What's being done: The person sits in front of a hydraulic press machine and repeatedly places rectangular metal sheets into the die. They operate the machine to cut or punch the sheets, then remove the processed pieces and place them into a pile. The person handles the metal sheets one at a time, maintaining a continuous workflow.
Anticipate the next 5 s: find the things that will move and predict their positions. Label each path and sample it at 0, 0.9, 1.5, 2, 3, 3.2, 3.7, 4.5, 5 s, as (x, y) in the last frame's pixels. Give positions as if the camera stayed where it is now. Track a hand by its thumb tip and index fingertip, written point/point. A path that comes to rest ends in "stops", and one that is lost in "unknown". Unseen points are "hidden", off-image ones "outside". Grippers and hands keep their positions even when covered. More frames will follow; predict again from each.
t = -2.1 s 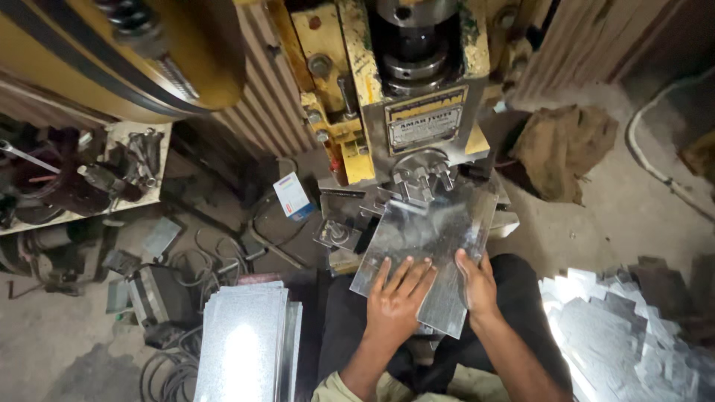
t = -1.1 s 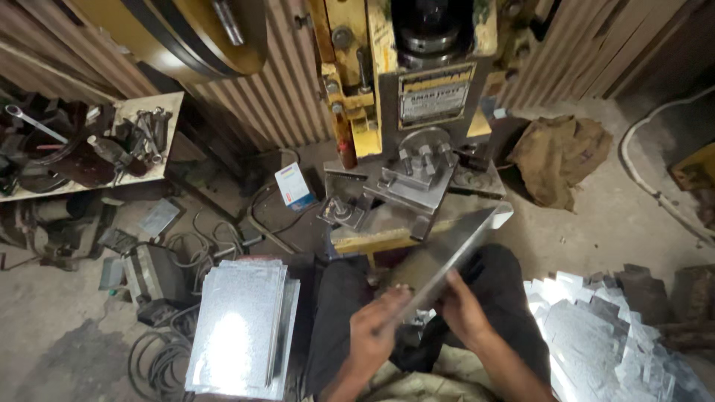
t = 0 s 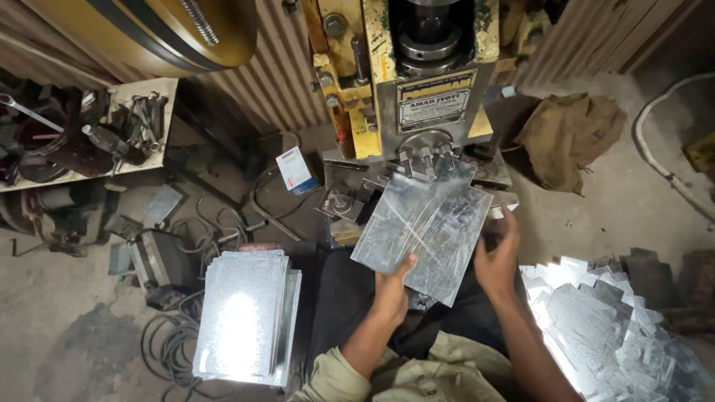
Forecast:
galvanized metal sheet: (425, 230) (436, 259) (439, 218) (436, 250) (429, 226) (435, 218) (486, 252) (594, 324) (594, 324)
galvanized metal sheet: (241, 316) (241, 316) (241, 316) (241, 316) (241, 316) (241, 316) (241, 316) (414, 272) (427, 240)
left hand: (414, 260)/(398, 242) (429, 301)/(432, 286) (421, 266)/(446, 243) (410, 295)/(419, 276) (414, 255)/(409, 242) (412, 249)/(410, 239) (284, 307)/(246, 297) (375, 270)/(365, 244) (418, 299)/(415, 265)
right hand: (479, 237)/(503, 211) (465, 276)/(466, 264) (470, 224)/(471, 213) (477, 251)/(453, 243) (468, 221)/(468, 207) (476, 221)/(476, 210) (584, 266)/(576, 254) (451, 294)/(449, 266) (463, 240)/(461, 230)

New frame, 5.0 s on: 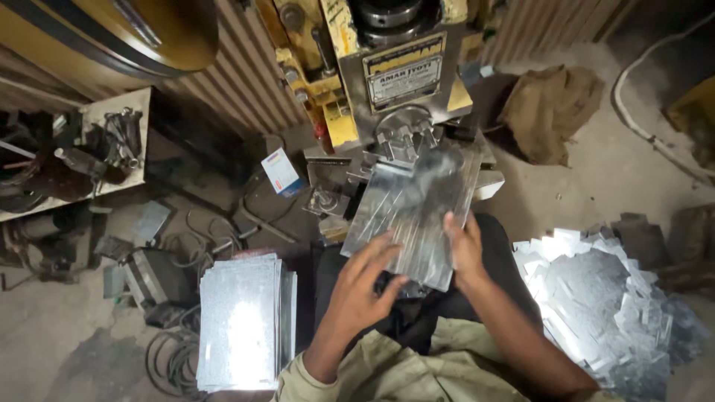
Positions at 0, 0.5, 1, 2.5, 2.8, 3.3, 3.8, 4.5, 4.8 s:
galvanized metal sheet: (413, 221) (417, 208) (404, 249) (430, 249) (431, 235) (422, 205) (424, 225) (418, 205) (418, 206)
left hand: (405, 279)/(398, 247) (401, 248)/(417, 220) (397, 302)/(391, 281) (373, 340)/(402, 285) (384, 327)/(413, 301) (408, 285)/(419, 248) (401, 278)/(417, 256) (407, 247)/(407, 236) (407, 240)/(401, 225)
right hand: (448, 217)/(447, 207) (452, 206)/(452, 192) (443, 270)/(440, 257) (459, 255)/(464, 246) (447, 259)/(453, 245) (448, 205)/(447, 197) (487, 217)/(456, 211) (453, 203)/(459, 183) (453, 199)/(456, 184)

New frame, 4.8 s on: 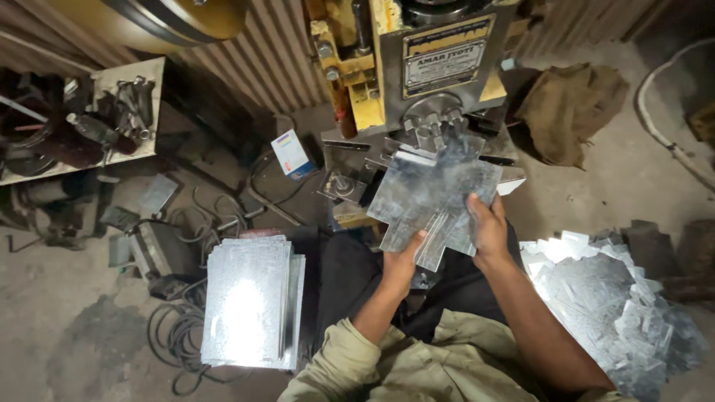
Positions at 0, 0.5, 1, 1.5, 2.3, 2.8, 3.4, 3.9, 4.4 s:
galvanized metal sheet: (435, 200) (501, 215) (544, 250) (591, 289) stops
galvanized metal sheet: (245, 301) (245, 301) (245, 301) (360, 272) (436, 207) (435, 212) (424, 239) (430, 204) (436, 266)
left hand: (422, 232)/(415, 217) (334, 239)/(328, 231) (298, 308)/(281, 282) (346, 290)/(327, 259) (435, 284)/(434, 235) (414, 246)/(429, 223) (417, 282)/(407, 259) (431, 236)/(416, 218) (406, 339)/(431, 296)
right hand: (472, 195)/(475, 180) (539, 216)/(538, 214) (526, 237)/(520, 241) (430, 280)/(431, 257) (464, 211)/(467, 204) (484, 214)/(470, 206) (460, 258)/(459, 241) (495, 205)/(481, 194) (477, 261)/(487, 240)

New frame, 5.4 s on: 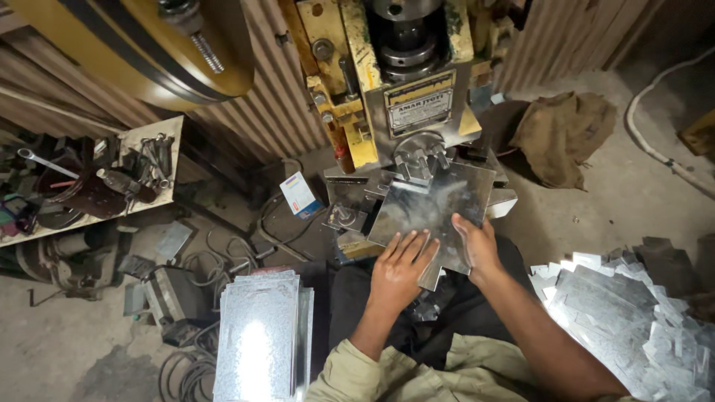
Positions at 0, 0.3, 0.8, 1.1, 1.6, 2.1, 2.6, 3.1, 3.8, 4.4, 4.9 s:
galvanized metal sheet: (432, 218) (425, 242) (435, 260) (426, 226) (452, 237) (522, 273) (598, 312) stops
galvanized metal sheet: (258, 339) (258, 339) (258, 339) (258, 339) (258, 339) (258, 339) (317, 298) (449, 256) (428, 226) (426, 257) (421, 260)
left hand: (428, 264)/(436, 239) (404, 290)/(428, 271) (424, 311)/(416, 293) (416, 260)/(404, 245) (366, 263)/(379, 252) (308, 347)/(277, 330) (308, 340)/(297, 320) (413, 265)/(388, 225) (412, 264)/(429, 239) (415, 291)/(426, 272) (426, 302)/(414, 282)
right hand: (459, 212)/(459, 205) (480, 242)/(453, 240) (474, 278)/(477, 261) (462, 225)/(463, 211) (491, 236)/(487, 231) (564, 280)/(570, 274) (471, 284)/(467, 279) (475, 287)/(476, 271) (462, 234)/(457, 226) (488, 250)/(460, 246) (466, 260)/(467, 245)

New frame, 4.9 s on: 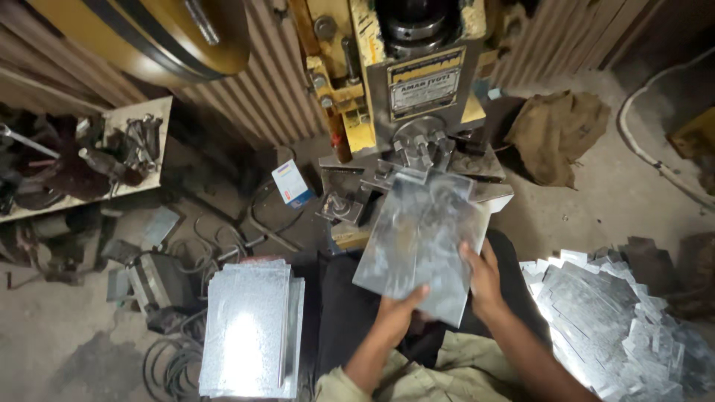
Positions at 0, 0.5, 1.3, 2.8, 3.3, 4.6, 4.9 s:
galvanized metal sheet: (422, 246) (424, 217) (443, 238) (429, 211) (430, 209) (590, 302) (590, 302)
galvanized metal sheet: (244, 329) (244, 329) (244, 329) (244, 329) (244, 329) (345, 292) (440, 246)
left hand: (423, 287)/(411, 267) (427, 246)/(416, 231) (428, 316)/(443, 283) (419, 257)/(408, 239) (417, 242)/(404, 229) (318, 302)/(309, 283) (396, 234)/(366, 199)
right hand: (465, 245)/(466, 230) (485, 214)/(506, 192) (464, 253)/(470, 241) (467, 208)/(462, 200) (462, 199)/(464, 188) (446, 291)/(442, 270) (464, 278)/(467, 255)

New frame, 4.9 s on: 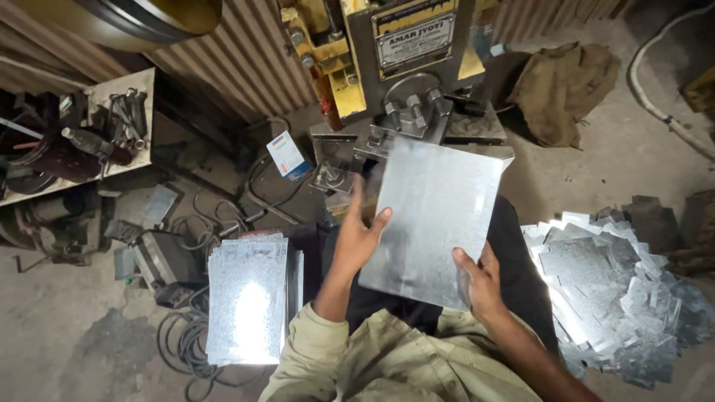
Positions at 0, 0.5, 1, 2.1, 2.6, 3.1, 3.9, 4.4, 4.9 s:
galvanized metal sheet: (432, 221) (450, 242) (428, 187) (418, 233) (413, 195) (413, 250) (424, 177) (417, 226) (418, 183)
left hand: (388, 210)/(358, 176) (396, 254)/(395, 240) (411, 248)/(434, 208) (409, 277)/(399, 256) (409, 218)/(399, 205) (366, 312)/(395, 261) (409, 218)/(427, 194) (386, 270)/(390, 259) (413, 216)/(402, 201)
right hand: (459, 254)/(463, 231) (471, 272)/(478, 249) (463, 192)/(454, 188) (458, 239)/(459, 223) (484, 181)/(480, 168) (467, 236)/(469, 221) (449, 181)/(456, 162) (443, 250)/(445, 239) (453, 178)/(454, 165)

